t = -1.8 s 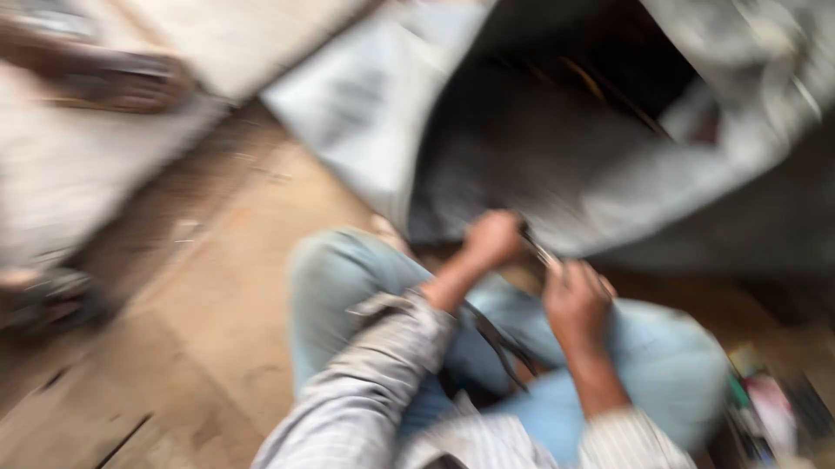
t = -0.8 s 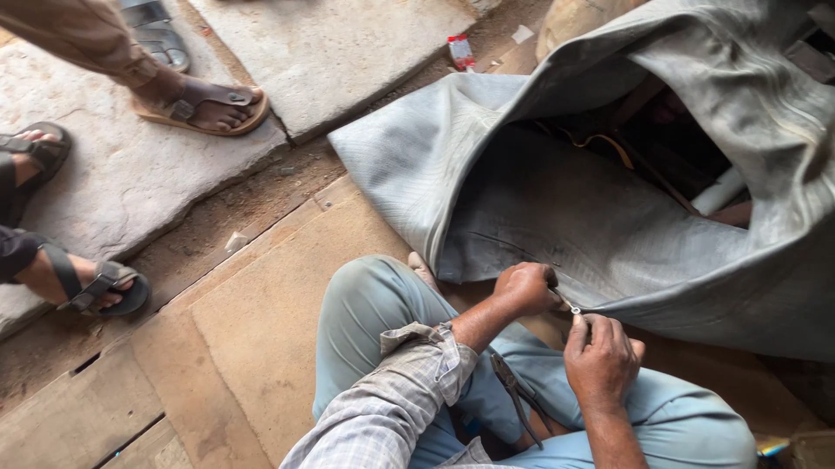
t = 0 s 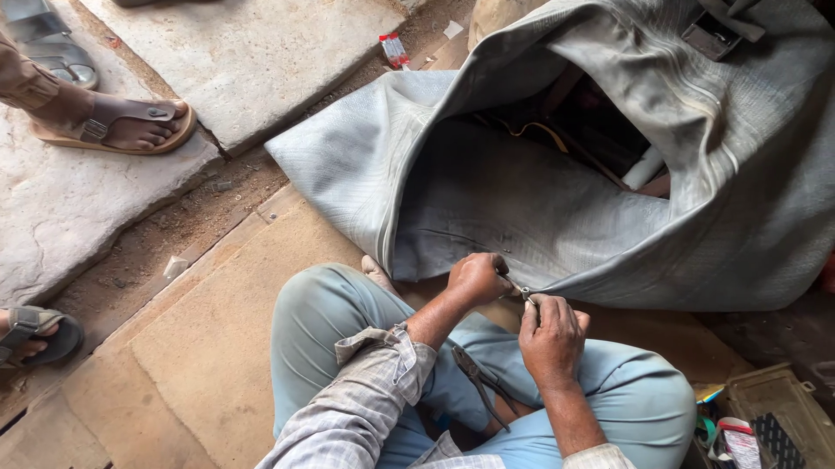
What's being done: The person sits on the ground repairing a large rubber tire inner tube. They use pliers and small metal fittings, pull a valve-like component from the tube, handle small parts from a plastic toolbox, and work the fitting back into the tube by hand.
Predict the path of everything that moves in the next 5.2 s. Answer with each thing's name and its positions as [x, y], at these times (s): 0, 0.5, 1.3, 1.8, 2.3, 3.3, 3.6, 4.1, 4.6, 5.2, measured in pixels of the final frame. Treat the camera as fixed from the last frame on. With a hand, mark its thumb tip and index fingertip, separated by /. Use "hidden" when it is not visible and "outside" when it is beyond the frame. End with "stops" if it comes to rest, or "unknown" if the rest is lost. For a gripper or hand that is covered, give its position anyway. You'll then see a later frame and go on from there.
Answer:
bent brass valve stem of the inner tube: [511, 280] [512, 281] [510, 281] [511, 281] [512, 282] [477, 237] [484, 235] stops
metal valve tool with long thin T-handle: [526, 292] [526, 290] [524, 292] [525, 297] [530, 293] [532, 298] [531, 297] [520, 297] [517, 295] [524, 313]
left hand: [516, 292]/[501, 273] [516, 293]/[501, 272] [516, 292]/[501, 272] [515, 291]/[501, 272] [514, 291]/[501, 272] [501, 241]/[479, 241] [503, 237]/[484, 234] [502, 231]/[490, 228] [502, 233]/[486, 225] [498, 224]/[498, 246]
right hand: [530, 303]/[533, 299] [529, 297]/[535, 309] [527, 298]/[537, 308] [531, 303]/[534, 299] [533, 300]/[538, 301] [548, 301]/[545, 292] [543, 298]/[540, 290] [534, 296]/[529, 288] [529, 293]/[523, 285] [529, 298]/[520, 291]

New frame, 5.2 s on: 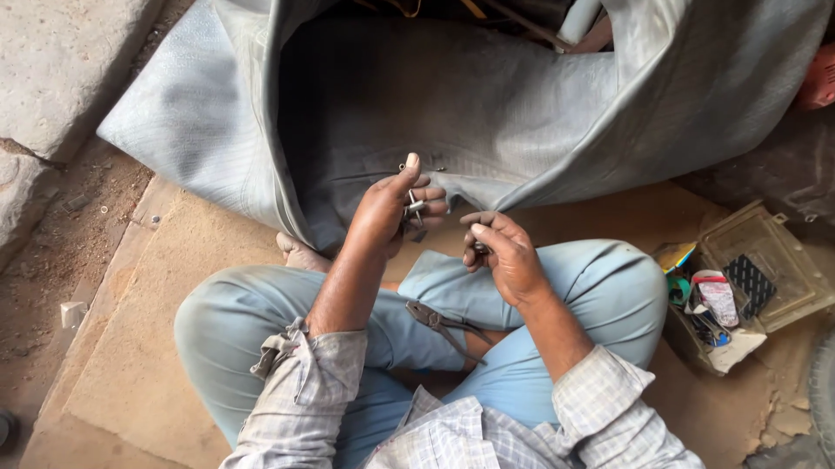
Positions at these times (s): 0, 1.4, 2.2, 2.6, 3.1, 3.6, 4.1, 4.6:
bent brass valve stem of the inner tube: [403, 171] [427, 195] [423, 182] [426, 177] [424, 179] [423, 177] hidden hidden
metal valve tool with long thin T-handle: [479, 246] [500, 172] [481, 183] [479, 185] [484, 189] [474, 186] [475, 180] [413, 164]
short stubby T-shaped metal valve tool: hidden [513, 171] [485, 177] [472, 179] [478, 189] [468, 184] [490, 184] [479, 186]
left hand: [411, 159]/[426, 179] [449, 202]/[444, 191] [444, 183]/[438, 172] [439, 178]/[436, 167] [412, 180]/[432, 168] [402, 169]/[430, 166] [434, 193]/[446, 209] [454, 232]/[447, 241]
right hand: [479, 229]/[467, 223] [500, 176]/[497, 158] [487, 180]/[485, 173] [489, 178]/[482, 169] [494, 175]/[479, 175] [480, 182]/[472, 176] [471, 183]/[474, 177] [467, 184]/[468, 160]

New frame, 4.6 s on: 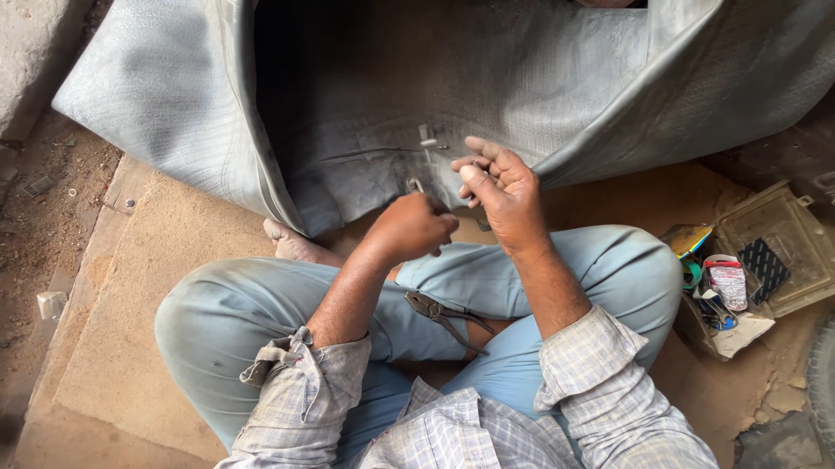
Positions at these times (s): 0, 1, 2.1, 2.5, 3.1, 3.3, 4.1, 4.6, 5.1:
bent brass valve stem of the inner tube: hidden [431, 171] [433, 172] [433, 175] [435, 184] [436, 187] [444, 179] [445, 175] [447, 185]
short stubby T-shaped metal valve tool: [480, 172] [465, 166] [447, 175] [451, 180] [448, 177] [455, 185] [468, 188] [466, 192] [472, 205]
left hand: [454, 222]/[446, 231] [418, 169]/[436, 156] [417, 171]/[443, 160] [421, 175]/[444, 161] [425, 184]/[448, 169] [426, 183]/[450, 176] [415, 163]/[445, 168] [428, 166]/[445, 162] [431, 170]/[444, 167]
right hand: [467, 171]/[467, 143] [468, 171]/[468, 162] [454, 180]/[457, 175] [445, 191]/[451, 172] [449, 173]/[470, 187] [457, 180]/[468, 202] [453, 200]/[456, 190] [454, 192]/[462, 177] [445, 208]/[449, 205]

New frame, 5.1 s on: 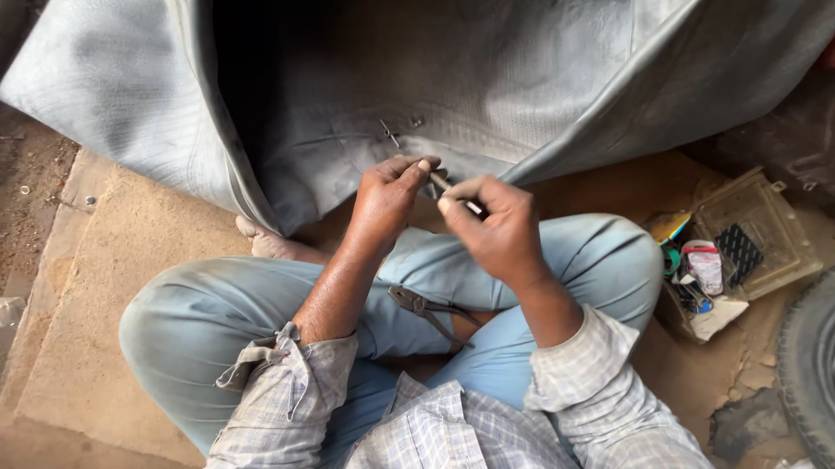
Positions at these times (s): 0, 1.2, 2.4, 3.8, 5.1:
bent brass valve stem of the inner tube: [438, 181] [424, 171] [423, 162] [433, 173] [449, 184]
short stubby T-shaped metal valve tool: [465, 202] [439, 116] stops
four-way cross-shaped valve tool: hidden [392, 208] [445, 163] [449, 185] [451, 217]
left hand: [423, 166]/[435, 163] [381, 129]/[424, 146] [419, 162]/[433, 149] [442, 174]/[447, 164] [417, 153]/[403, 147]
right hand: [441, 207]/[445, 204] [466, 176]/[474, 149] [460, 171]/[463, 156] [447, 186]/[455, 183] [445, 219]/[463, 223]

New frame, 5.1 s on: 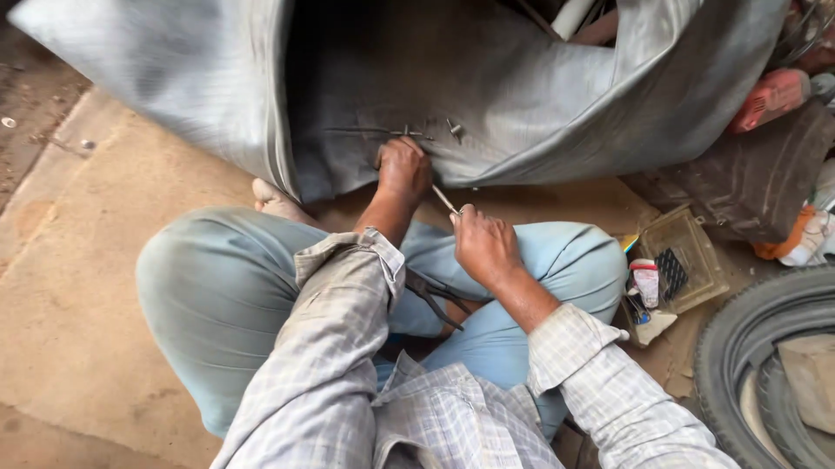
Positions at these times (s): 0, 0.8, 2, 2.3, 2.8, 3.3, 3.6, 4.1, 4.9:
bent brass valve stem of the inner tube: [442, 198] [441, 193] [438, 171] [438, 169] [441, 169] [445, 173] [451, 184] stops
four-way cross-shaped valve tool: [459, 215] [453, 208] [426, 233] [430, 215] [467, 182] [469, 182] [465, 197] stops
left hand: [420, 166]/[406, 160] [416, 164]/[400, 159] [414, 153]/[407, 150] [411, 151]/[405, 150] [409, 163]/[404, 152] [417, 153]/[407, 150] [421, 155]/[405, 151] stops
right hand: [455, 216]/[468, 222] [448, 207]/[458, 217] [437, 225]/[445, 211] [426, 235]/[436, 222] [470, 186]/[464, 183] [463, 189]/[463, 189] [468, 201]/[474, 206] [463, 200]/[470, 202] [461, 194]/[463, 205]

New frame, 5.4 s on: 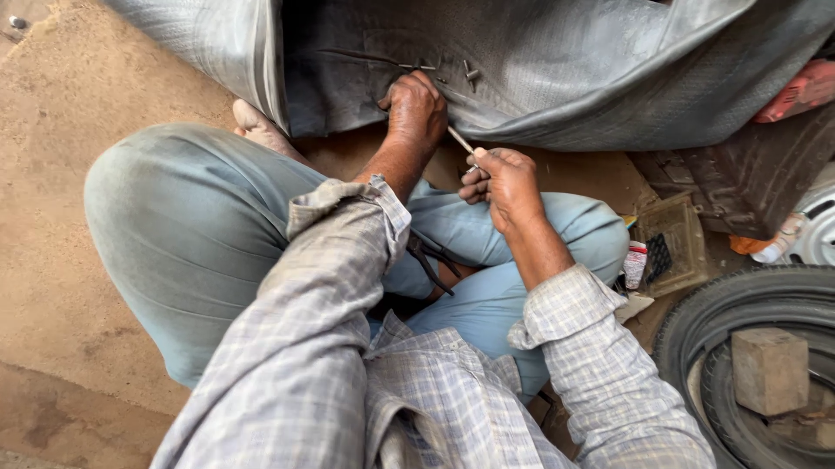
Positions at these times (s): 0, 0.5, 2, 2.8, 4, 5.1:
bent brass valve stem of the inner tube: [459, 138] [438, 126] stops
left hand: [428, 107]/[407, 95] [468, 143]/[466, 161] stops
right hand: [476, 149]/[472, 162] [479, 154]/[479, 160] [469, 168]/[475, 161] [475, 153]/[468, 167] [471, 170]/[487, 185] [468, 172]/[481, 182]

